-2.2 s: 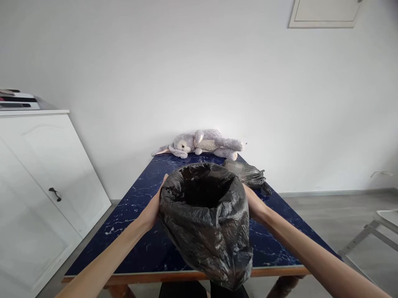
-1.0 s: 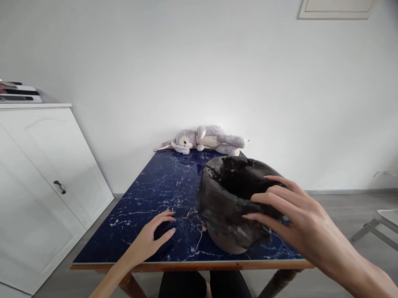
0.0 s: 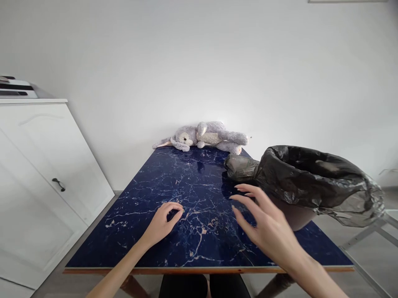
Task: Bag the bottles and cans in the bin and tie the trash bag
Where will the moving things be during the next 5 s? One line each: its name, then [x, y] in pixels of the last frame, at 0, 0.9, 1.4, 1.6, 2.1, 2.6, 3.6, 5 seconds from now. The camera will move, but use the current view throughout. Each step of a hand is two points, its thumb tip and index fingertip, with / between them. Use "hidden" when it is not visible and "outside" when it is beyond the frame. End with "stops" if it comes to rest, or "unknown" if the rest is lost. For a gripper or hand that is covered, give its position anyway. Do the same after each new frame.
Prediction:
black plastic trash bag: [241, 168] [241, 166] [219, 171] [203, 172] [200, 174] [197, 172] [196, 174] [198, 177]
left hand: [183, 211]/[184, 214] [188, 183]/[189, 189] [189, 182]/[189, 185] [183, 180]/[182, 177] [185, 183]/[183, 178] [195, 193]/[196, 187] [187, 189]/[188, 184] [194, 194]/[195, 189]
right hand: [237, 208]/[231, 198] [231, 184]/[229, 179] [213, 192]/[204, 183] [212, 193]/[203, 182] [219, 183]/[217, 180] [216, 188]/[213, 182] [207, 195]/[204, 192] [212, 193]/[211, 196]

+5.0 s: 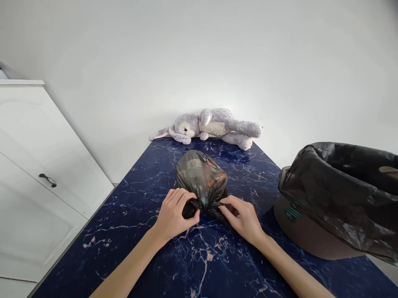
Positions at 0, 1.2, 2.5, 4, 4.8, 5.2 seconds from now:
black plastic trash bag: [201, 183] [201, 181] [199, 188] [185, 205] [176, 219] [166, 231]
left hand: [196, 206]/[197, 200] [182, 194]/[183, 191] [184, 201]/[195, 191] [177, 213]/[162, 212] unknown
right hand: [220, 204]/[218, 207] [213, 216]/[208, 203] [217, 211]/[219, 215] [211, 227]/[209, 236] [208, 230]/[207, 239] [207, 231]/[207, 239]

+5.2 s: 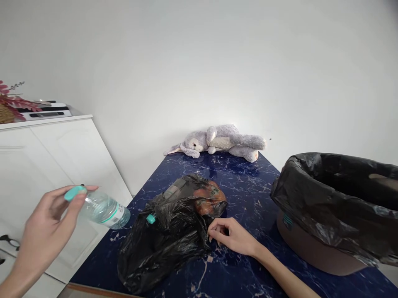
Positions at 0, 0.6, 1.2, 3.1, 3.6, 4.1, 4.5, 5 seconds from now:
black plastic trash bag: [174, 228] [176, 228] [176, 228] [181, 225] [179, 229] [180, 228] [182, 226] [191, 216]
clear bottle with teal cap: [163, 207] [163, 207] [163, 207] hidden [91, 231] [96, 227] stops
right hand: [207, 231]/[208, 240] [208, 230]/[209, 239] [208, 230]/[209, 239] [217, 223]/[212, 211] [217, 223]/[212, 210] [217, 223]/[212, 211] [212, 231]/[213, 225] [209, 233]/[218, 241]

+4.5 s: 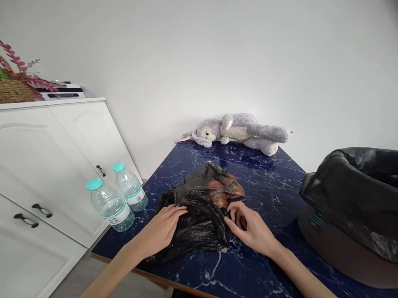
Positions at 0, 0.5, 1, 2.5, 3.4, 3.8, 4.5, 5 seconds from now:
black plastic trash bag: [194, 212] [203, 203] [201, 207] [202, 215] [202, 214] [205, 215] [201, 213] [197, 216]
orange soda can: hidden hidden hidden [166, 182] [152, 183] stops
orange soda can: hidden hidden hidden hidden hidden hidden [238, 198] [229, 214]
left hand: [177, 220]/[189, 212] [211, 201]/[214, 196] unknown
right hand: [226, 220]/[226, 215] [224, 222]/[232, 231] [246, 196]/[246, 189] [242, 202]/[238, 192] [243, 202]/[239, 191] [244, 197]/[246, 186] [246, 193]/[249, 201] [241, 198]/[242, 209]

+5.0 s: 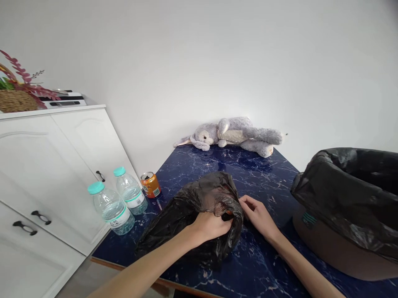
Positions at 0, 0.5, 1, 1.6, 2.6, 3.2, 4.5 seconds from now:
black plastic trash bag: [196, 217] [204, 212] [213, 216] [204, 226] [205, 227] [201, 228] [235, 262]
orange soda can: [226, 214] [221, 207] [190, 215] [147, 206] [158, 194] stops
left hand: [235, 216]/[233, 217] [236, 215]/[239, 203] [197, 220]/[197, 218] [145, 219]/[150, 193] [163, 200]/[176, 189] [178, 193]/[181, 193] [241, 259]/[246, 237]
right hand: [237, 198]/[239, 209] [256, 188]/[258, 202] [261, 189]/[262, 201] [257, 190]/[259, 203] [249, 194]/[257, 192] [241, 231]/[241, 207] outside/[265, 261]

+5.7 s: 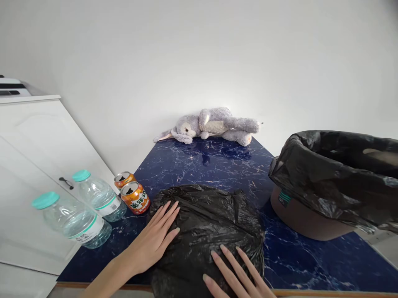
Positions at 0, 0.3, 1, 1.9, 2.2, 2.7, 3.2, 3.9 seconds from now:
black plastic trash bag: [205, 238] [207, 242] [218, 245] [213, 222] [208, 219] [210, 227] [228, 226] [232, 211]
left hand: [176, 233]/[182, 207] [160, 240]/[172, 227] [176, 236]/[184, 219] [194, 235]/[198, 209] [183, 238]/[187, 211] [147, 287]/[159, 241] [183, 281]/[195, 262] [224, 222]/[228, 201]

